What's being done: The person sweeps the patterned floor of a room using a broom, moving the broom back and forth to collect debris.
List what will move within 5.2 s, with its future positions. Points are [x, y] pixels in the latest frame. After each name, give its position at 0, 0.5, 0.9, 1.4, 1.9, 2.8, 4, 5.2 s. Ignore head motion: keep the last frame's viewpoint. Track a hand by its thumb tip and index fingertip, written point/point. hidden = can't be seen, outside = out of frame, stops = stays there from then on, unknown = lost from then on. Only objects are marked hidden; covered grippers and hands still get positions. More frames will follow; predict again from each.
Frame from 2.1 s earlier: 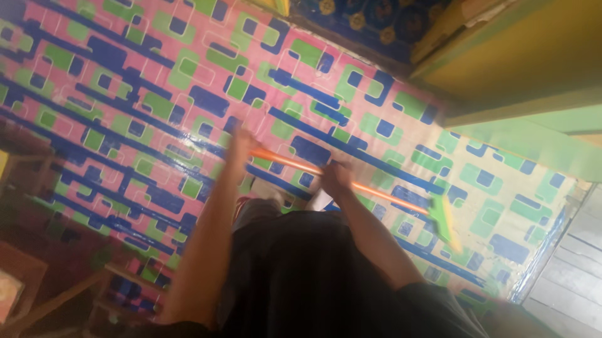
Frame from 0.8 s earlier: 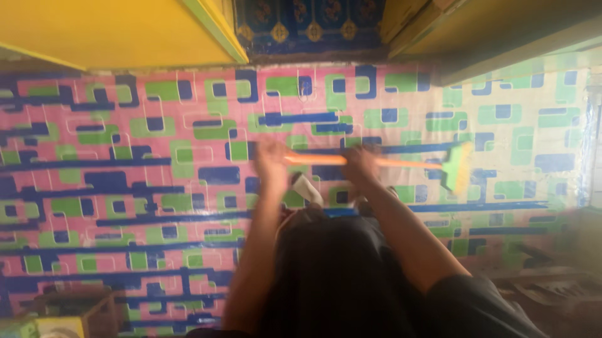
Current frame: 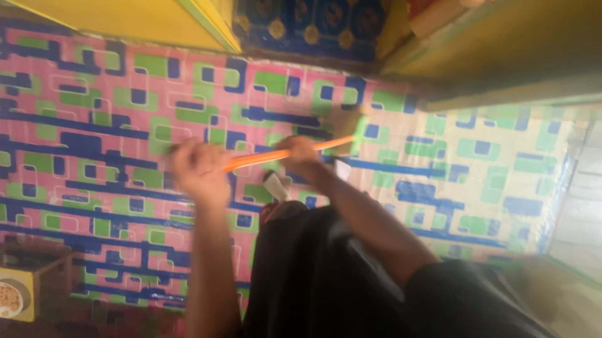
broom with orange handle and green head: [306, 148] [410, 159] [287, 151] [395, 144] [339, 154] [389, 163] [348, 114] [441, 119]
left hand: [190, 146]/[196, 167] [305, 134]/[303, 130] [82, 241]/[118, 249] [322, 125]/[325, 147] [204, 171]/[203, 168] [298, 134]/[302, 140] [261, 64]/[262, 79] [375, 117]/[378, 126]
right hand: [280, 157]/[276, 148] [370, 154]/[375, 151] [229, 169]/[242, 170] [362, 139]/[363, 138] [296, 157]/[287, 150] [355, 159]/[353, 156] [321, 118]/[328, 118] [410, 130]/[413, 126]

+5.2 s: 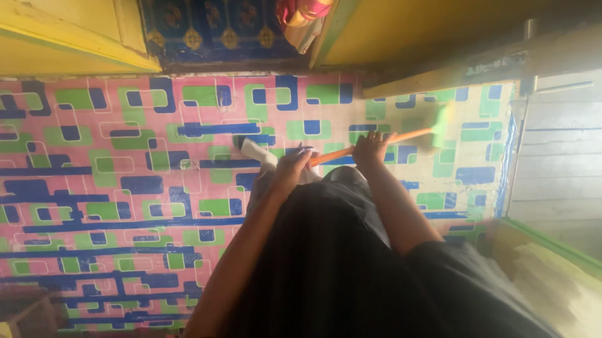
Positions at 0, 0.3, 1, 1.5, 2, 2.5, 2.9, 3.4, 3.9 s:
broom with orange handle and green head: [382, 143] [323, 149] [302, 180] [351, 160] [223, 174] [355, 192] [311, 219] [329, 186] [463, 172]
left hand: [306, 155]/[313, 161] [205, 171]/[192, 164] [203, 214]/[217, 228] [221, 156]/[232, 152] [59, 325]/[117, 299] [270, 214]/[278, 224] [148, 298]/[168, 292] [217, 259]/[223, 258] [399, 208]/[398, 208]
right hand: [358, 151]/[362, 145] [289, 157]/[291, 155] [276, 182]/[278, 175] [318, 159]/[322, 151] [192, 192]/[182, 187] [330, 189]/[328, 183] [274, 226]/[281, 214] [310, 197]/[303, 192] [433, 174]/[434, 168]

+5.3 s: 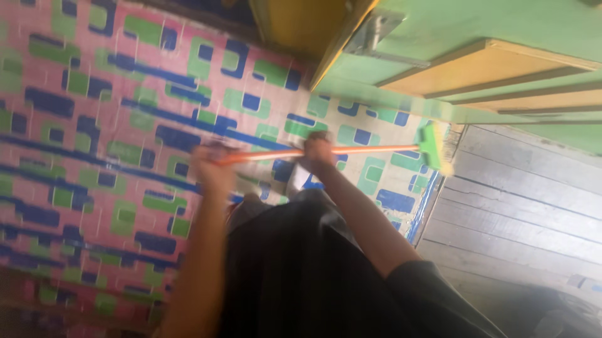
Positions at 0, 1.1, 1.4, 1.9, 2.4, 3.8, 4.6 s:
broom with orange handle and green head: [337, 150] [347, 147] [263, 136] [238, 130] [336, 162] [298, 169] [255, 208]
left hand: [210, 149]/[214, 156] [254, 149]/[254, 154] [78, 148]/[98, 156] [59, 138]/[80, 149] [241, 151]/[246, 157] [184, 179]/[191, 178] [129, 226]/[150, 240]
right hand: [298, 156]/[308, 150] [317, 152]/[321, 150] [224, 150]/[224, 140] [205, 144]/[203, 135] [308, 160]/[309, 158] [269, 172]/[268, 170] [243, 205]/[243, 198]

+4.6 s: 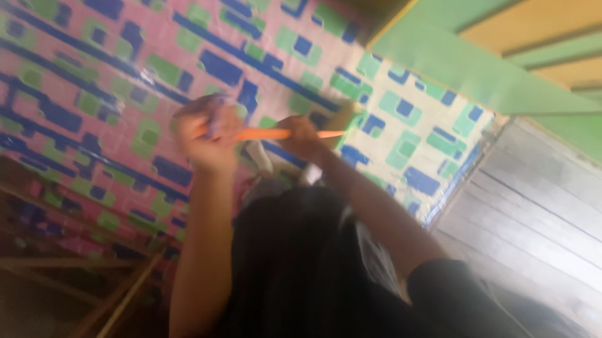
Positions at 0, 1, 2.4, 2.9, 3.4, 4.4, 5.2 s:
broom with orange handle and green head: [301, 134] [238, 116] [184, 116] [342, 142] [245, 119] [283, 151] [116, 118]
left hand: [195, 111]/[211, 131] [83, 162]/[114, 177] outside [250, 131]/[259, 143] [67, 117]/[84, 127] [186, 147]/[189, 157] outside
right hand: [280, 138]/[280, 131] [209, 137]/[205, 131] [155, 125]/[151, 120] [319, 148]/[322, 143] [220, 126]/[220, 120] [261, 154]/[271, 151] [106, 131]/[99, 120]

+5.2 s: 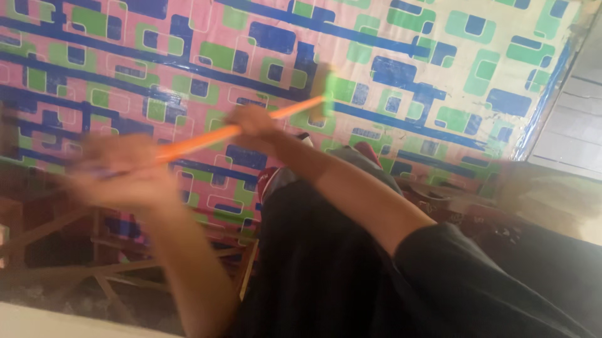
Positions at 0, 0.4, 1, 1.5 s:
broom with orange handle and green head: [263, 119] [397, 129] [258, 157] [311, 147]
left hand: [69, 171]/[117, 171] [306, 152]/[314, 164] [55, 269]/[90, 266] [216, 180]/[218, 176]
right hand: [235, 137]/[228, 127] [363, 142]/[367, 137] [218, 181]/[220, 174] [294, 157]/[289, 151]

